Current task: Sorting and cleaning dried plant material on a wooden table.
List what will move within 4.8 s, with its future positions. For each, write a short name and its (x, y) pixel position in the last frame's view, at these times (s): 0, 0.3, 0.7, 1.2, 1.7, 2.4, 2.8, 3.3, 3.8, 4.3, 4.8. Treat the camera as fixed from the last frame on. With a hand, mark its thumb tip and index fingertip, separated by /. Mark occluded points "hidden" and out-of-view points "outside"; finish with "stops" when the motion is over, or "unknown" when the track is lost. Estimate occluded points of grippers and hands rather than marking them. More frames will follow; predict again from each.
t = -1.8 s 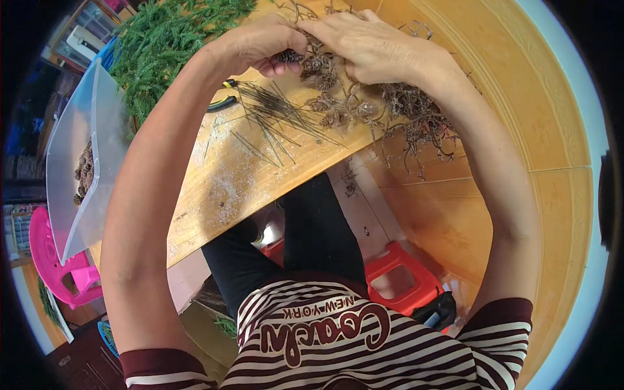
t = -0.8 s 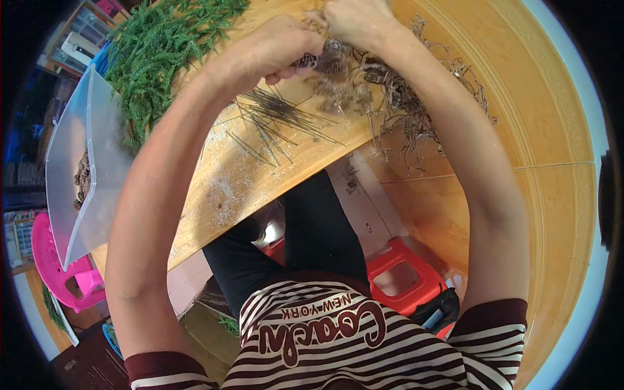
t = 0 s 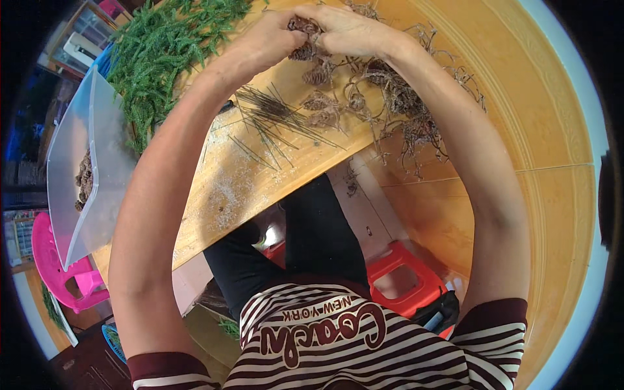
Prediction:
dried branch with pine cones: (327, 68) (317, 66) (317, 64) (314, 49) (318, 56) (326, 70) (322, 74) (314, 78) (318, 75) (306, 77) (355, 37)
handful of brown pine cones: (300, 44) (301, 27) (248, 29) (163, 48) hidden hidden hidden hidden hidden hidden hidden
handful of brown pine cones: hidden hidden hidden (278, 44) (283, 58) (296, 52) (289, 57) (273, 65) (272, 71) (270, 77) hidden
cluster of brown pine cones: hidden hidden hidden hidden hidden hidden hidden hidden (320, 74) (306, 79) (344, 32)
left hand: (313, 32)/(307, 35) (305, 39)/(290, 45) (301, 50)/(287, 63) (186, 50)/(187, 53) (66, 162)/(49, 148) (328, 70)/(298, 42) (294, 66)/(288, 43) (286, 73)/(277, 64) (301, 58)/(274, 69) (277, 64)/(281, 96) (76, 116)/(82, 111)
right hand: (311, 40)/(293, 18) (318, 43)/(318, 37) (300, 23)/(306, 24) (300, 8)/(308, 13) (287, 6)/(312, 22) (288, 14)/(304, 18) (305, 31)/(303, 24) (300, 45)/(302, 46) (295, 27)/(295, 21) (273, 27)/(272, 18) outside

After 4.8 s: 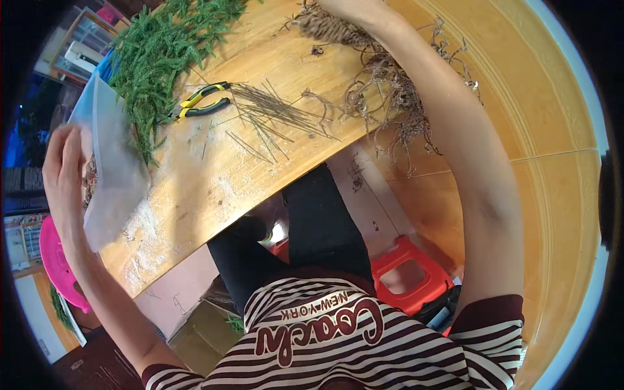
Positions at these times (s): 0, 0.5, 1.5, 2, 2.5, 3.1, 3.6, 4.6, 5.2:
dried branch with pine cones: (333, 29) (296, 30) (272, 39) (254, 47) (242, 51) (231, 58) hidden hidden hidden
cluster of brown pine cones: (322, 25) (279, 35) (274, 92) (218, 50) (237, 53) hidden hidden hidden hidden
left hand: (73, 131)/(78, 126) (163, 95)/(155, 63) (278, 71)/(284, 63) (228, 59)/(218, 41) (237, 57)/(223, 36) (224, 64)/(221, 55) (228, 46)/(225, 38) (218, 56)/(215, 46) (229, 63)/(225, 55)
right hand: outside outside outside (262, 23)/(268, 20) (250, 52)/(246, 41) (236, 56)/(250, 58) (236, 57)/(244, 59) (209, 71)/(232, 78) (222, 79)/(242, 85)

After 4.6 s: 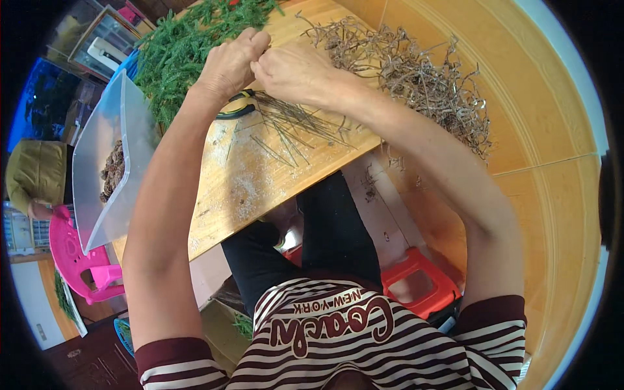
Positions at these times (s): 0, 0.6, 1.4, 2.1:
tangled pile of dried twigs: (427, 86) (427, 86) (427, 86) (406, 105)
left hand: (260, 57)/(259, 47) (270, 65)/(267, 57) (234, 34)/(231, 40) (97, 158)/(81, 144)
right hand: (254, 70)/(273, 79) (266, 79)/(284, 87) (289, 57)/(306, 61) (327, 66)/(311, 45)

